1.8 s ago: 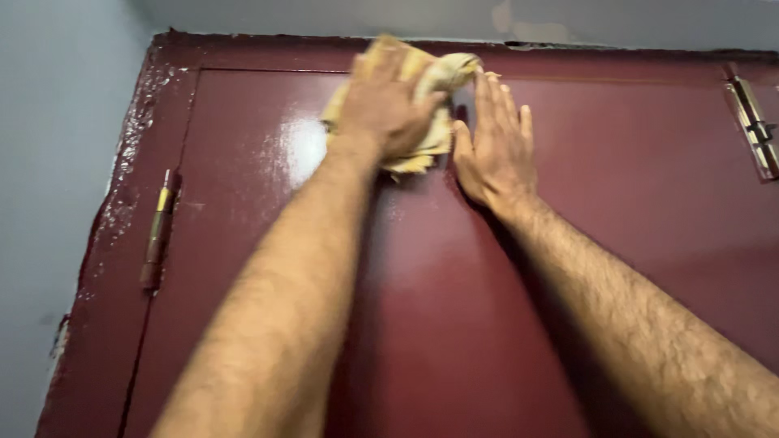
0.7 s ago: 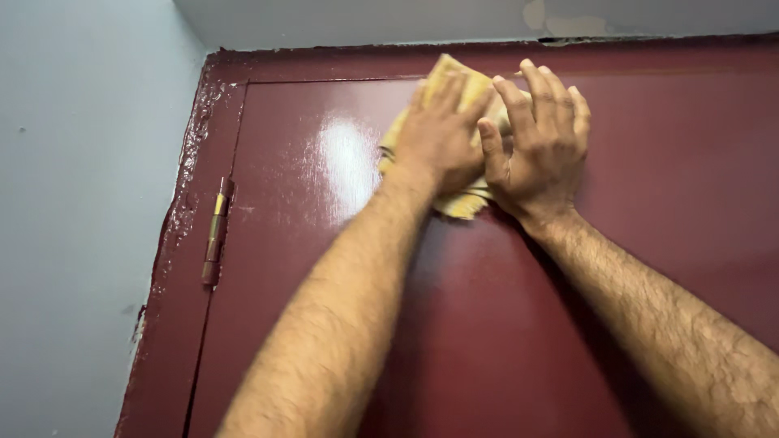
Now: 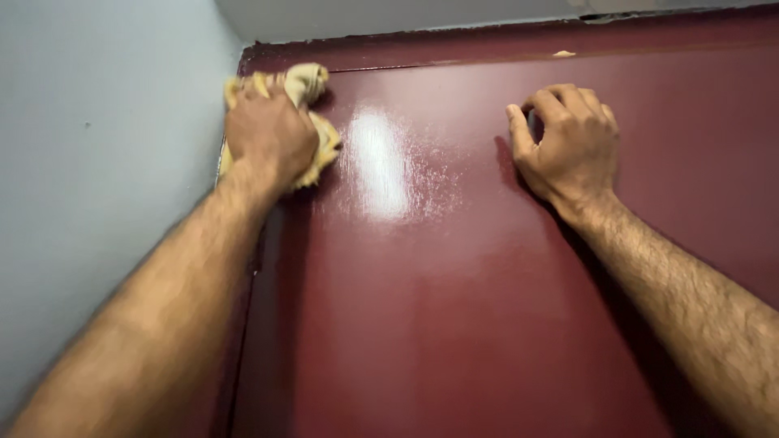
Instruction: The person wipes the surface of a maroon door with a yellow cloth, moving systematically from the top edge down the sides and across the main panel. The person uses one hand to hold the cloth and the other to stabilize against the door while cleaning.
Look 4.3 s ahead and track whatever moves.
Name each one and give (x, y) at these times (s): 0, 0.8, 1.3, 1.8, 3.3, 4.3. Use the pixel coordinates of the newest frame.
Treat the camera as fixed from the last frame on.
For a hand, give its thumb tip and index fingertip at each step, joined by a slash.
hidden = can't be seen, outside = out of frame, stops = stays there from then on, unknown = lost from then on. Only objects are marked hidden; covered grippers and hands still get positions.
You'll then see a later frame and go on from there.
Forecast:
yellow cloth: (280, 125) (271, 127) (263, 187) (273, 115) (278, 84) (308, 85)
left hand: (293, 103)/(271, 87) (308, 111)/(286, 72) (293, 169)/(267, 125) (304, 103)/(282, 66) (320, 72)/(275, 46) (338, 62)/(300, 50)
right hand: (511, 113)/(530, 113) (504, 130)/(521, 110) (472, 162)/(487, 99) (472, 164)/(487, 99) (471, 164)/(488, 99) (475, 165)/(493, 101)

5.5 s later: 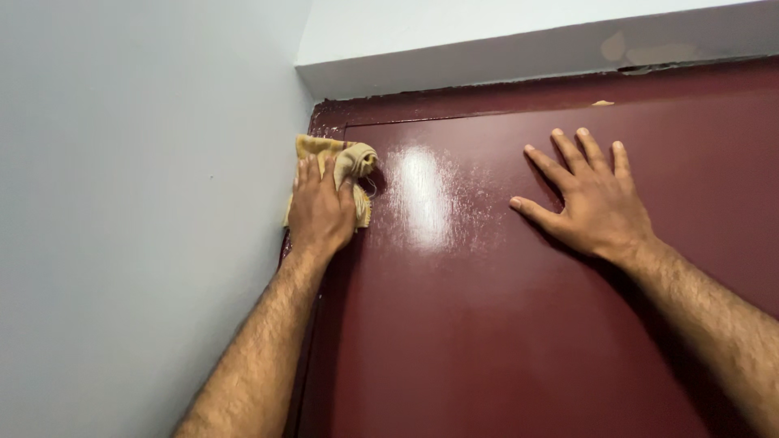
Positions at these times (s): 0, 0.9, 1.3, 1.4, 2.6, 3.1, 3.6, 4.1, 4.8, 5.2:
yellow cloth: (331, 180) (327, 175) (352, 141) (390, 130) (664, 110) (469, 122) (617, 105) (516, 126) (763, 106) (591, 136)
left hand: (349, 178)/(326, 157) (346, 169)/(333, 137) (388, 133)/(369, 105) (418, 128)/(412, 92) (441, 141)/(418, 110) (421, 133)/(411, 114) (425, 141)/(411, 113) (425, 144)/(415, 115) (446, 142)/(418, 113) (518, 153)/(506, 112)
right hand: (517, 207)/(533, 148) (517, 207)/(533, 147) (516, 206)/(533, 148) (516, 203)/(535, 149) (606, 120)/(649, 79) (428, 139)/(445, 100) (568, 109)/(603, 73) (479, 144)/(493, 106) (686, 105)/(756, 77) (551, 160)/(561, 108)

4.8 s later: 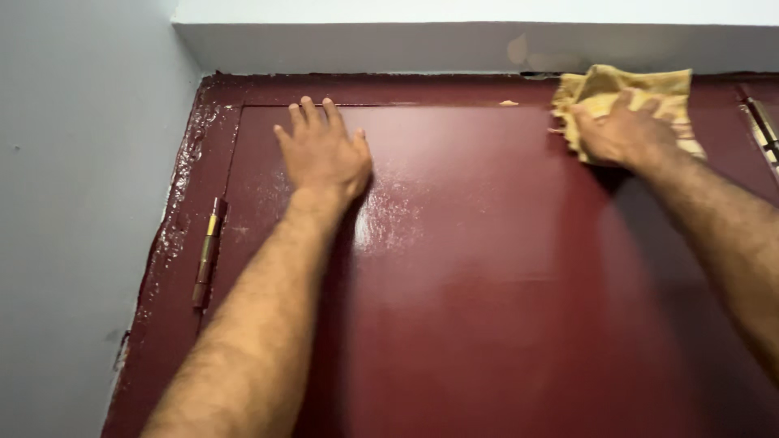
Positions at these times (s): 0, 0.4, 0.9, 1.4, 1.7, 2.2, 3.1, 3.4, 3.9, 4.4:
yellow cloth: (624, 114) (496, 131) (710, 119) (509, 153) (566, 113) (666, 115) (571, 111) (582, 127) (632, 195) (563, 216)
left hand: (356, 128)/(325, 95) (429, 144)/(417, 101) (446, 148)/(419, 103) (437, 140)/(421, 105) (443, 150)/(421, 107) (445, 147)/(422, 105) (407, 146)/(394, 102) (416, 148)/(402, 113) (422, 155)/(401, 116) (426, 160)/(406, 120)
right hand: (570, 109)/(619, 90) (460, 152)/(468, 101) (658, 114)/(694, 83) (475, 173)/(482, 122) (523, 123)/(537, 83) (615, 110)/(664, 78) (526, 113)/(555, 73) (529, 136)/(565, 93) (596, 223)/(599, 161) (537, 222)/(541, 165)

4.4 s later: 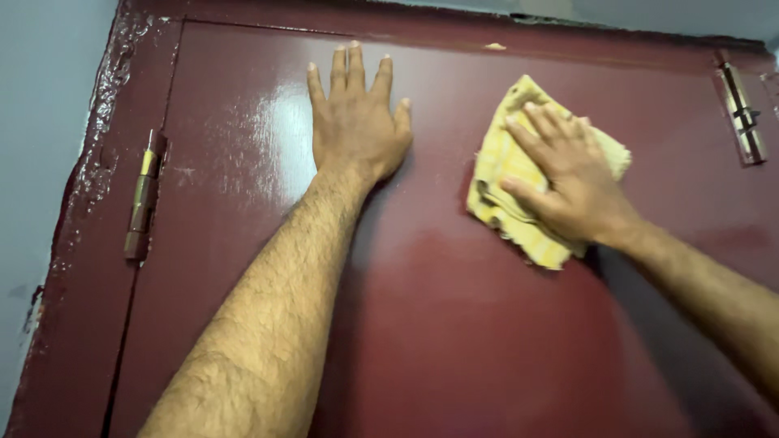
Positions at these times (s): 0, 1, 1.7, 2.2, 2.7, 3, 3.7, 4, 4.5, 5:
yellow cloth: (543, 173) (482, 146) (516, 168) (585, 144) (631, 177) (547, 131) (652, 103) (488, 97) (690, 82) (579, 88)
left hand: (405, 104)/(383, 56) (423, 127)/(393, 69) (415, 139)/(395, 82) (431, 165)/(407, 96) (430, 165)/(409, 102) (426, 163)/(408, 102) (436, 126)/(411, 96) (437, 117)/(406, 99) (427, 112)/(398, 82) (494, 108)/(460, 67)
right hand: (517, 179)/(525, 118) (449, 159)/(452, 92) (479, 187)/(493, 111) (538, 155)/(571, 95) (589, 185)/(608, 124) (501, 140)/(538, 78) (591, 90)/(620, 63) (456, 90)/(471, 35) (658, 62)/(687, 30) (556, 84)/(544, 60)

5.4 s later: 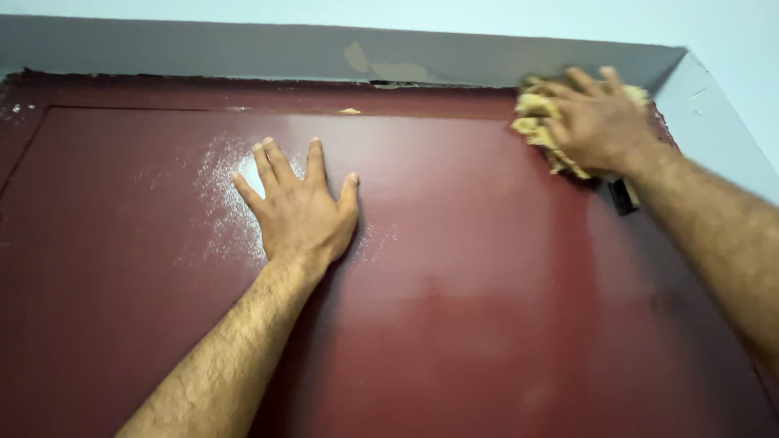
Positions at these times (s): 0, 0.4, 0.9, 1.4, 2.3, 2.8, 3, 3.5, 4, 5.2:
yellow cloth: (577, 124) (645, 142) (631, 135) (650, 145) (635, 138) (637, 133) (644, 141) (630, 131) (652, 137) (677, 177)
left hand: (353, 177)/(310, 140) (353, 178)/(314, 140) (351, 176)/(314, 139) (397, 187)/(384, 136) (479, 175)/(445, 120) (478, 175)/(443, 121) (478, 176)/(445, 122) (478, 173)/(445, 120) (479, 175)/(446, 123) (475, 197)/(448, 146)
right hand: (542, 120)/(535, 103) (629, 130)/(632, 123) (611, 108)/(602, 114) (628, 122)/(654, 116) (614, 122)/(601, 105) (617, 125)/(626, 128) (618, 130)/(623, 137) (595, 116)/(589, 99) (628, 121)/(643, 100) (657, 160)/(660, 141)

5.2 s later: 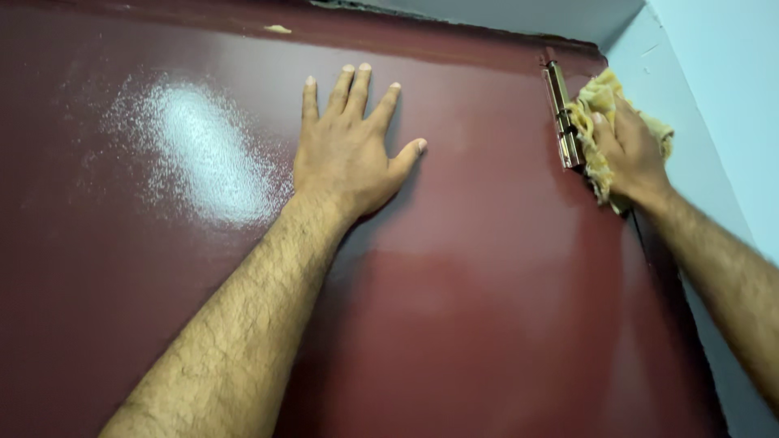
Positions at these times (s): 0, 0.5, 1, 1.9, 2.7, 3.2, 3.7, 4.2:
yellow cloth: (615, 137) (615, 223) (529, 149) (435, 140) (374, 156) (474, 121) (470, 215) (377, 293)
left hand: (418, 144)/(390, 84) (419, 148)/(391, 85) (398, 142)/(389, 90) (328, 120)/(331, 84) (300, 93)/(285, 67) (311, 120)/(290, 66) (294, 179)/(284, 114) (287, 178)/(281, 118)
right hand: (599, 119)/(603, 100) (569, 207)/(579, 168) (474, 162)/(495, 106) (404, 152)/(415, 94) (330, 174)/(335, 101) (415, 131)/(444, 67) (436, 240)/(425, 168) (338, 325)/(320, 227)

